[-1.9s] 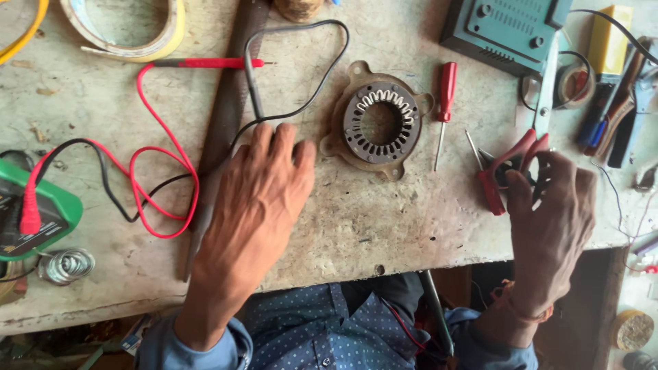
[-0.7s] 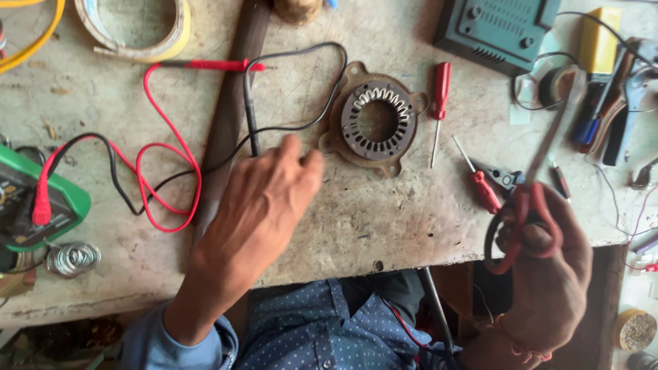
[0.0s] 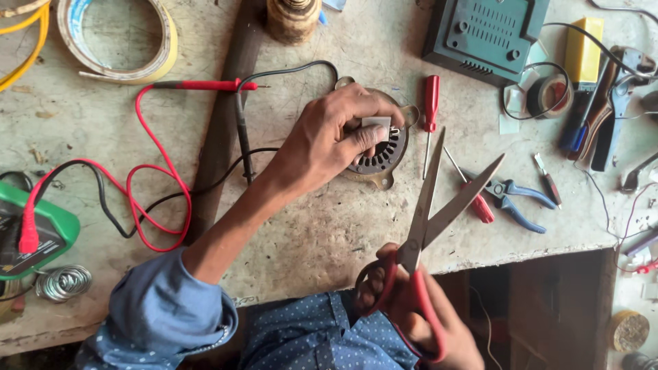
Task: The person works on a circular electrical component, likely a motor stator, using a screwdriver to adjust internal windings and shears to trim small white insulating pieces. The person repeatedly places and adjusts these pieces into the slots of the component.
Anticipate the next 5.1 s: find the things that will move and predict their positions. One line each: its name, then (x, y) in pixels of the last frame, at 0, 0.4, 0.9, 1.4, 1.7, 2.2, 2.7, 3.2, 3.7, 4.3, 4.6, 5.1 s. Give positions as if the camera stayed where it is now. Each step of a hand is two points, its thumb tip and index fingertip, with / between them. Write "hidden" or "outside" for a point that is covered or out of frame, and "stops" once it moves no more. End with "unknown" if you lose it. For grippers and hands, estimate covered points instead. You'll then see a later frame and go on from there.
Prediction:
red-handled scissors: (413, 247) (353, 222) (338, 206) (340, 204) (341, 201) (344, 202) (361, 196) (353, 203) (352, 201) (360, 196) (364, 194) (370, 201)
small white insulating paper: (376, 127) (329, 109) (293, 92) (290, 89) (287, 85) (292, 95) (316, 111) (305, 94) (306, 94) (299, 102) (307, 110) (300, 99)
left hand: (412, 133)/(411, 120) (337, 109)/(335, 99) (297, 93)/(294, 84) (294, 90)/(293, 82) (292, 86)/(291, 81) (296, 96)/(296, 95) (321, 114)/(319, 108) (307, 97)/(308, 80) (306, 99)/(307, 88) (297, 105)/(300, 98) (307, 112)/(309, 103) (304, 100)/(314, 91)
right hand: (417, 323)/(382, 251) (313, 227)/(310, 199) (267, 196)/(289, 184) (266, 193)/(290, 184) (270, 190)/(290, 185) (270, 198)/(286, 174) (292, 181)/(307, 168) (286, 195)/(296, 172) (277, 194)/(297, 173) (267, 191)/(292, 163) (279, 181)/(299, 164) (280, 189)/(301, 166)

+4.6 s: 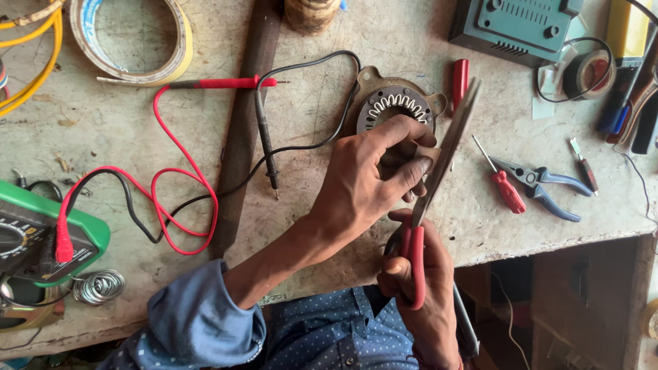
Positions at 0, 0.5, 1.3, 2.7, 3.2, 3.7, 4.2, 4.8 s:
red-handled scissors: (419, 209) (434, 221) (423, 227) (398, 227) (394, 223) (387, 220) (390, 223) (414, 230)
small white insulating paper: (428, 158) (426, 148) (408, 147) (410, 152) (409, 151) (397, 150) (399, 149) (421, 154)
left hand: (430, 162)/(428, 146) (433, 149)/(451, 135) (426, 148)/(426, 144) (415, 153)/(414, 142) (413, 151)/(412, 142) (400, 147)/(404, 139) (402, 154)/(409, 140) (424, 152)/(420, 129)
right hand: (389, 257)/(393, 214) (410, 285)/(402, 222) (406, 292)/(389, 232) (379, 287)/(369, 233) (368, 277)/(366, 227) (355, 275)/(362, 227) (368, 288)/(365, 231) (396, 299)/(380, 233)

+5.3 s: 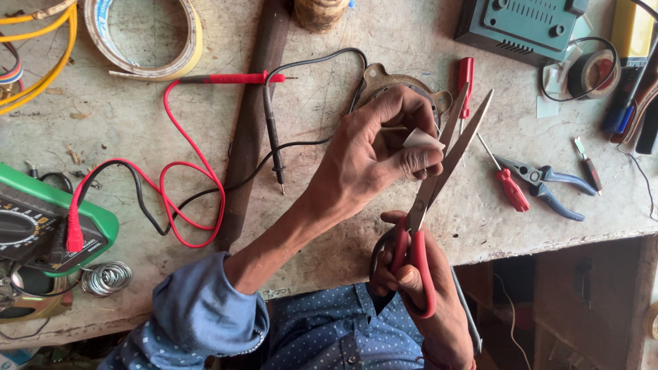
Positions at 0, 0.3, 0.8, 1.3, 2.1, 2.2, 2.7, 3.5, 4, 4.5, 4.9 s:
red-handled scissors: (418, 210) (420, 209) (418, 208) (407, 218) (408, 215) (407, 214) (407, 214) (456, 213) (527, 136) (521, 149) (521, 149)
small white insulating paper: (423, 142) (422, 142) (399, 129) (400, 130) (415, 146) (413, 147) (411, 146) (414, 151) (423, 166) (468, 182) (458, 180)
left hand: (442, 155)/(433, 131) (440, 154)/(439, 140) (415, 131)/(420, 125) (416, 133)/(414, 122) (421, 142)/(421, 134) (417, 143)/(418, 135) (414, 144)/(419, 134) (418, 155)/(423, 141) (425, 167)/(428, 161) (452, 177)/(477, 166) (430, 182)/(472, 154)
right hand: (404, 270)/(386, 215) (405, 267)/(388, 213) (396, 267)/(381, 215) (388, 283)/(367, 224) (378, 276)/(373, 224) (372, 275)/(371, 222) (369, 271)/(370, 218) (392, 262)/(417, 209) (485, 212)/(541, 177) (468, 192)/(484, 188) (454, 176)/(472, 178)

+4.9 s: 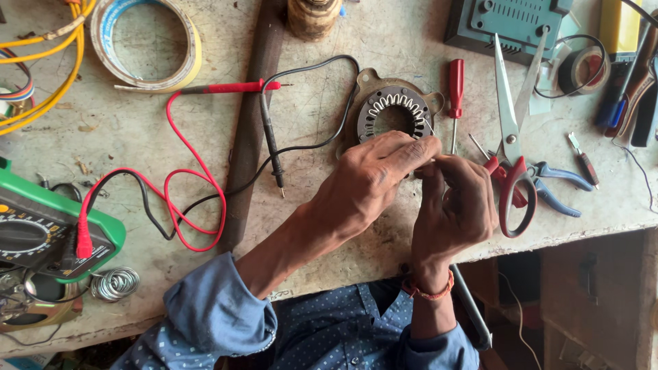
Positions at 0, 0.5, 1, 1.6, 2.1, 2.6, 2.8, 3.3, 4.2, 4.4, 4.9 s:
small white insulating paper: (431, 161) hidden hidden hidden (492, 154) (514, 181) (522, 181) (529, 179) (543, 174) (548, 179) (552, 168)
left hand: (407, 165)/(440, 135) (403, 155)/(434, 143) (438, 162)/(461, 147) (483, 156)/(481, 152) (502, 144)/(493, 144) (539, 160)/(517, 176) (544, 167)/(509, 170) (544, 158)/(522, 157) (548, 150)/(545, 163) (559, 160)/(549, 166) (545, 162)/(559, 129)
right hand: (428, 158)/(444, 159) (431, 163)/(439, 160) (452, 170)/(464, 166) (474, 169)/(480, 171) (506, 180)/(498, 188) (531, 181)/(528, 176) (534, 173)/(528, 171) (531, 175)/(518, 183) (565, 193)/(541, 192) (572, 188)/(550, 184) (554, 180)/(572, 163)

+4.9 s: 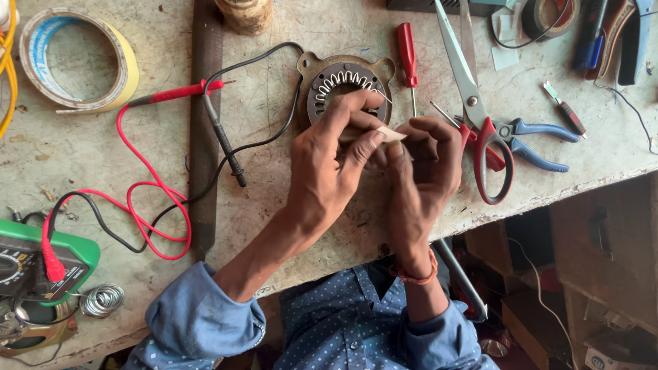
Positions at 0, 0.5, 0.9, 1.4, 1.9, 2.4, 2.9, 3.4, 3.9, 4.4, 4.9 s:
small white insulating paper: (391, 135) (391, 144) hidden hidden hidden (380, 169) (392, 154) (393, 153) (394, 151) (396, 149) (400, 134)
left hand: (382, 131)/(381, 99) (389, 144)/(385, 134) (373, 147)/(381, 132) (373, 148)/(385, 137) (376, 139)/(376, 139) (379, 156)/(377, 146) (392, 153)/(389, 142) (382, 156)/(383, 146) (391, 152)/(389, 144) (373, 131)/(386, 121) (393, 126)/(397, 106)
right hand: (396, 146)/(413, 127) (392, 144)/(399, 139) (391, 146)/(390, 136) (389, 149)/(387, 137) (394, 152)/(395, 142) (385, 164)/(390, 147) (388, 155)/(395, 150) (377, 158)/(384, 164) (399, 162)/(399, 156) (412, 158)/(407, 156) (410, 144)/(419, 132)

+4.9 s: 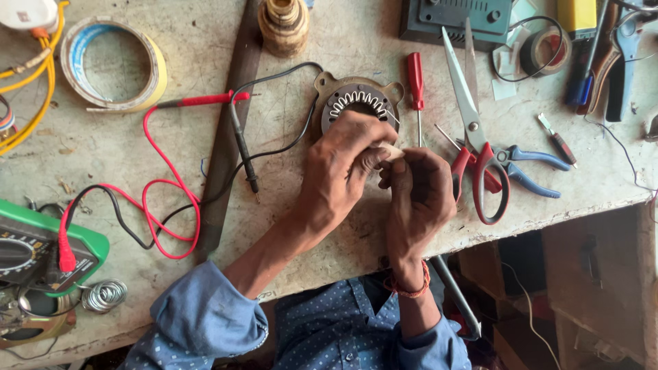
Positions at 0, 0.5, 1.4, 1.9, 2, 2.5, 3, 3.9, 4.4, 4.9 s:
round metal motor stator: (358, 116) (358, 116) (358, 116) (358, 116) (358, 116) (358, 116) (354, 112) (360, 105) stops
small white insulating paper: (391, 152) (392, 156) (402, 156) (396, 148) (395, 147) (377, 141) (379, 136) (380, 131) stops
left hand: (385, 145)/(389, 129) (386, 146)/(389, 143) (404, 153)/(392, 148) (394, 156)/(387, 148) (386, 136)/(384, 126) (352, 102)/(345, 72) (359, 103)/(344, 80) (363, 98)/(353, 66) (358, 90)/(342, 49) (352, 98)/(332, 37)
right hand: (399, 161)/(407, 152) (399, 160)/(409, 157) (401, 158)/(397, 147) (391, 160)/(396, 150) (398, 155)/(403, 142) (384, 152)/(390, 139) (381, 151)/(391, 135) (380, 139)/(389, 126) (386, 136)/(394, 126) (388, 133)/(395, 127)

